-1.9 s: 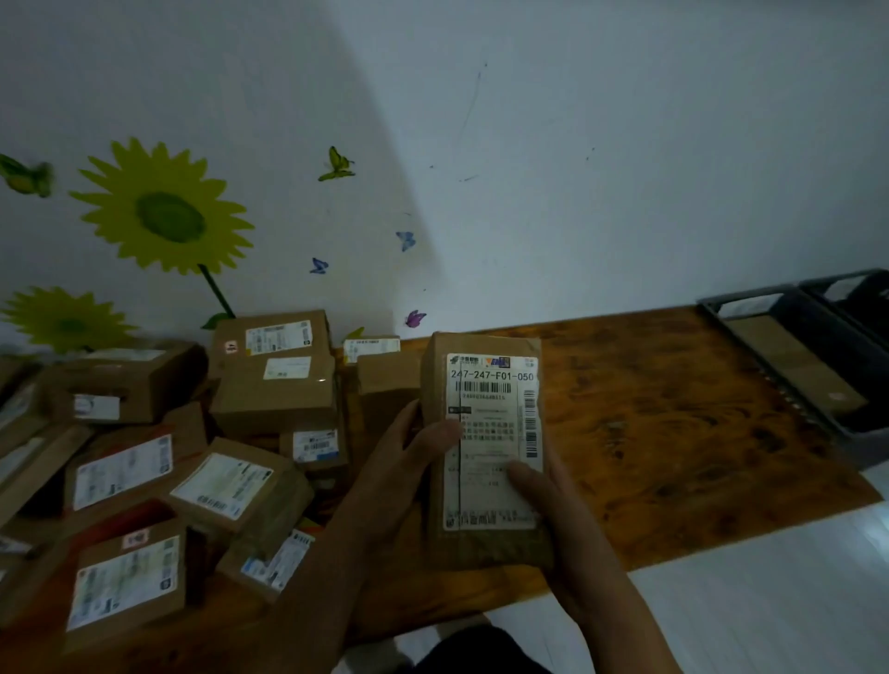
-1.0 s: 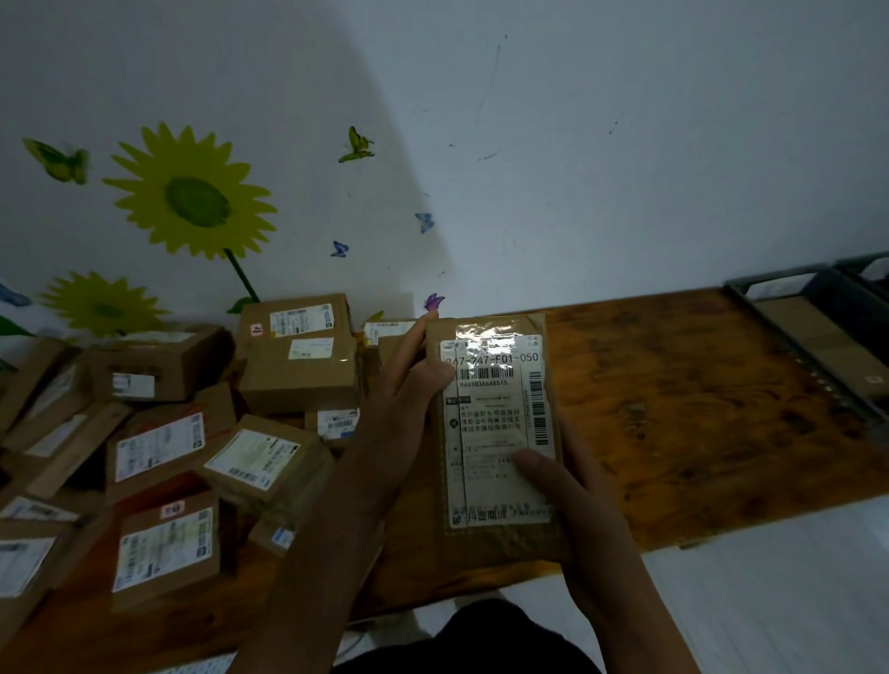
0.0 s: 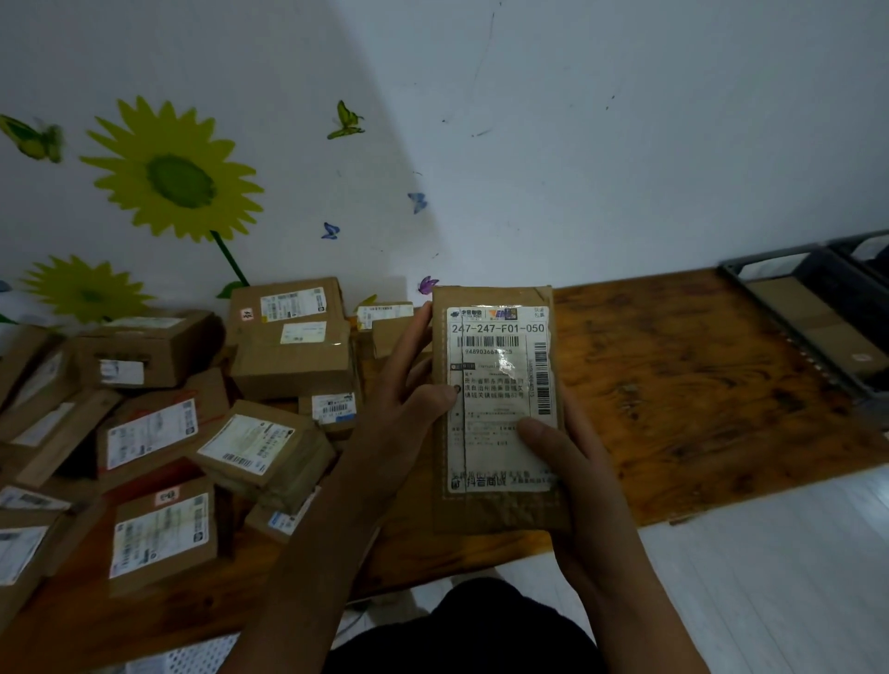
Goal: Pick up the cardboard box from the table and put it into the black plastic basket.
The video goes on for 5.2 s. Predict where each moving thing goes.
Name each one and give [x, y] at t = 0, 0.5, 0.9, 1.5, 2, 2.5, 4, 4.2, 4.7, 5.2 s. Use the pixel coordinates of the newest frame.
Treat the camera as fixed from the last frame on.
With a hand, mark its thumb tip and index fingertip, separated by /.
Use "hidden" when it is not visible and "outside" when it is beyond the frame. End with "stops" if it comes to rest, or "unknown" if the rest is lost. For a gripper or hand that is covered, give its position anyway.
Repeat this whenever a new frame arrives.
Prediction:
brown cardboard box with large shipping label and red-edged sticker: [497, 407] [510, 397] [514, 392] [501, 413] [491, 383] [491, 382] outside outside outside outside
left hand: [459, 393]/[439, 305] [470, 429]/[458, 326] [472, 451]/[462, 346] [471, 395]/[432, 334] [486, 440]/[422, 307] [483, 455]/[425, 323] outside outside outside outside
right hand: [518, 427]/[515, 363] [530, 417]/[522, 364] [533, 413]/[528, 361] [521, 436]/[520, 376] [514, 455]/[523, 384] [540, 427]/[527, 373] outside outside outside outside

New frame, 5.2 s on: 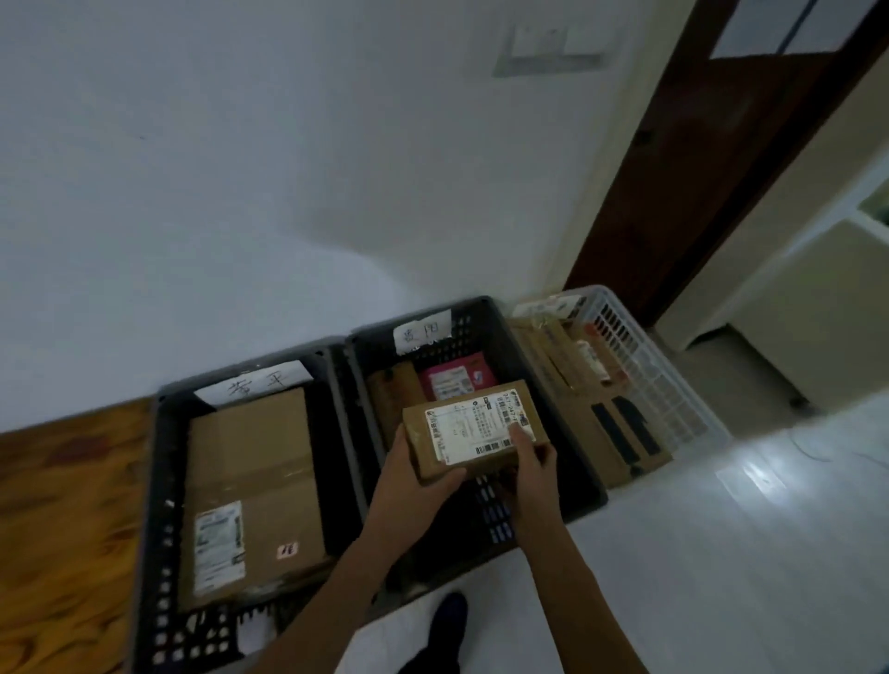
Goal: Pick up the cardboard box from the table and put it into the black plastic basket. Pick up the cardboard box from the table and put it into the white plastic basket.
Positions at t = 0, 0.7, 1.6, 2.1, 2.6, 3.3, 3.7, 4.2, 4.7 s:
brown cardboard box with large shipping label and red-edged sticker: [474, 431] [460, 363] [452, 352] [446, 352] [447, 352] [447, 347] [461, 353] [461, 353] hidden
left hand: [465, 471]/[432, 415] [461, 371]/[438, 345] [444, 357]/[418, 343] [440, 373]/[423, 342] [441, 367]/[426, 346] [448, 362]/[425, 332] [437, 315]/[425, 286] [410, 260]/[371, 217] unknown
right hand: [508, 424]/[525, 430] [482, 354]/[493, 367] [455, 355]/[451, 372] [471, 360]/[456, 337] [468, 356]/[455, 336] [467, 339]/[459, 325] [486, 289]/[477, 279] [452, 218]/[440, 199] outside

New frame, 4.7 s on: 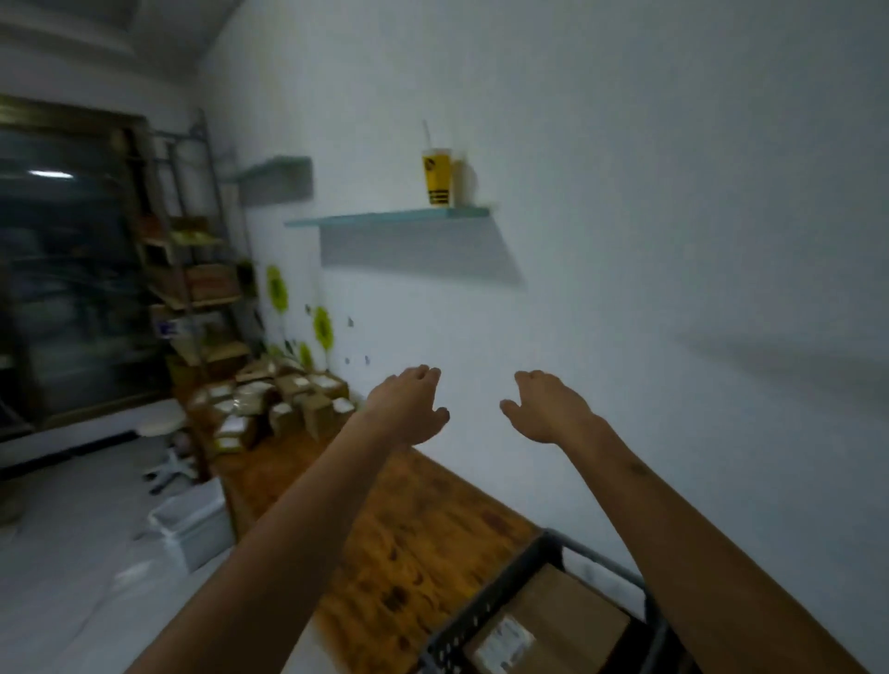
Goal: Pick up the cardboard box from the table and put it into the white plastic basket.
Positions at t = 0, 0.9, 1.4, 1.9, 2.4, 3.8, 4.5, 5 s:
long taped cardboard box with wraparound label: [294, 388] [294, 388] [294, 388] [294, 388] [291, 400] [244, 391] stops
left hand: [446, 406]/[435, 365] [84, 312]/[72, 292] [103, 301]/[98, 288] [194, 317]/[197, 307] [256, 352]/[261, 350] [190, 330]/[203, 324] stops
right hand: [503, 398]/[518, 374] [159, 298]/[173, 287] [164, 291]/[178, 285] [233, 314]/[247, 313] [273, 353]/[277, 356] [228, 318]/[258, 329] [194, 342]/[215, 339] [194, 341]/[211, 335]

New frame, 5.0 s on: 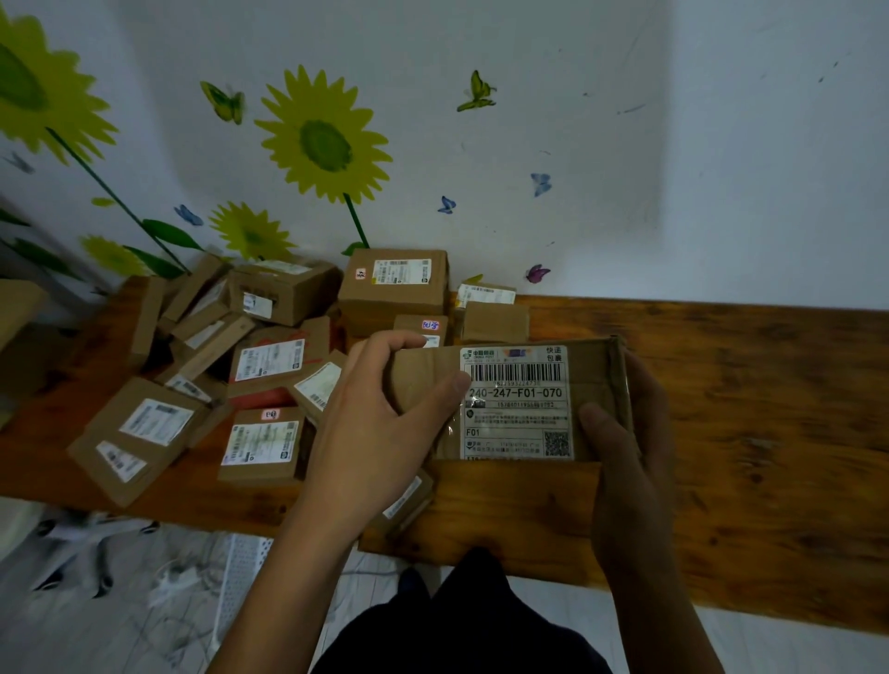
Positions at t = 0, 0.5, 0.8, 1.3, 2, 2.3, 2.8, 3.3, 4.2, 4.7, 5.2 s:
left hand: [465, 375]/[435, 341] [462, 401]/[420, 332] [465, 407]/[409, 321] [476, 423]/[399, 307] [479, 429]/[442, 331] [478, 413]/[433, 330] [476, 407]/[429, 324] [487, 423]/[428, 331] [440, 393]/[412, 342] [438, 420]/[402, 384] [442, 432]/[416, 349]
right hand: [587, 409]/[614, 343] [586, 409]/[606, 348] [585, 407]/[604, 347] [590, 403]/[598, 349] [615, 386]/[597, 358] [603, 395]/[583, 363] [589, 405]/[573, 374] [592, 408]/[573, 380] [589, 424]/[596, 380] [572, 444]/[601, 380] [624, 385]/[580, 391]

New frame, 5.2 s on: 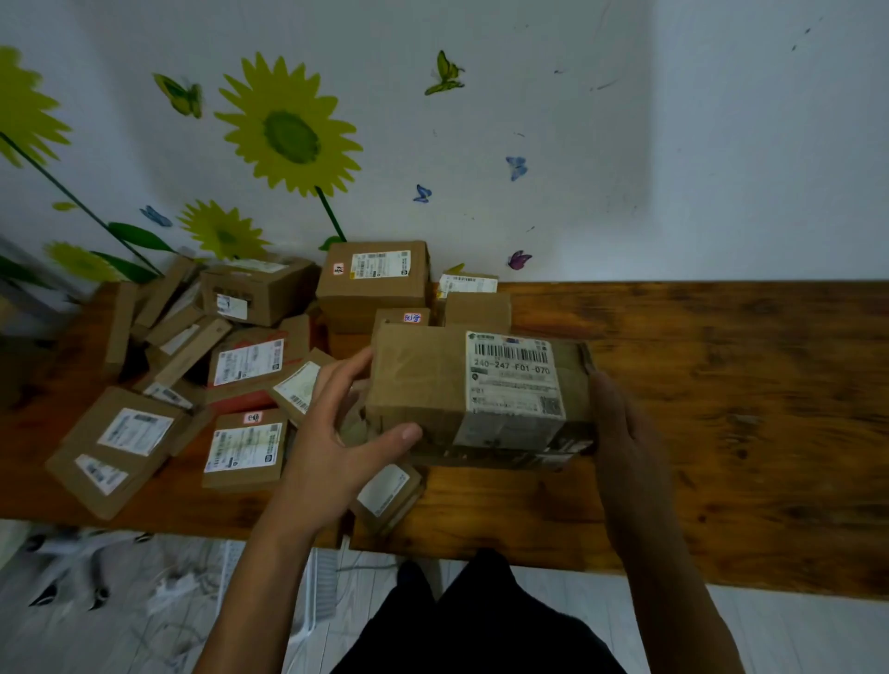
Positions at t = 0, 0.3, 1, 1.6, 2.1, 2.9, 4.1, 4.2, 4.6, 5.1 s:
long taped cardboard box with wraparound label: [481, 396] [468, 398] [506, 394] [472, 391] [468, 391] [461, 386] outside outside outside outside
left hand: [414, 432]/[387, 346] [399, 368]/[387, 349] [448, 429]/[419, 355] [401, 381]/[424, 378] [395, 387]/[404, 393] [376, 405]/[371, 375] outside outside outside outside
right hand: [599, 373]/[559, 380] [563, 378]/[545, 379] [598, 384]/[562, 376] [478, 455]/[538, 354] [488, 454]/[544, 358] [508, 449]/[557, 370] outside unknown

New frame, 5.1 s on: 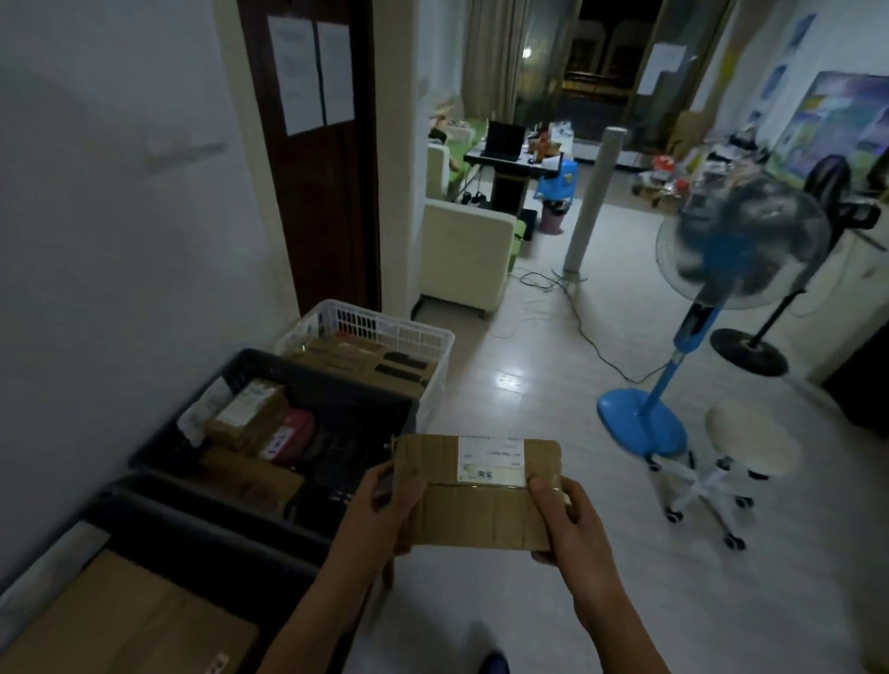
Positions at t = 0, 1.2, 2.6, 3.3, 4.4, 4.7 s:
long taped cardboard box with wraparound label: [476, 492] [375, 299] [399, 325] [410, 348] [404, 375] [402, 367]
left hand: [417, 473]/[404, 458] [357, 283]/[342, 295] [379, 314]/[372, 321] [405, 345]/[384, 342] [434, 377]/[404, 367] [422, 366]/[395, 361]
right hand: [537, 476]/[537, 471] [422, 292]/[422, 295] [415, 316]/[412, 327] [412, 319]/[414, 333] stops

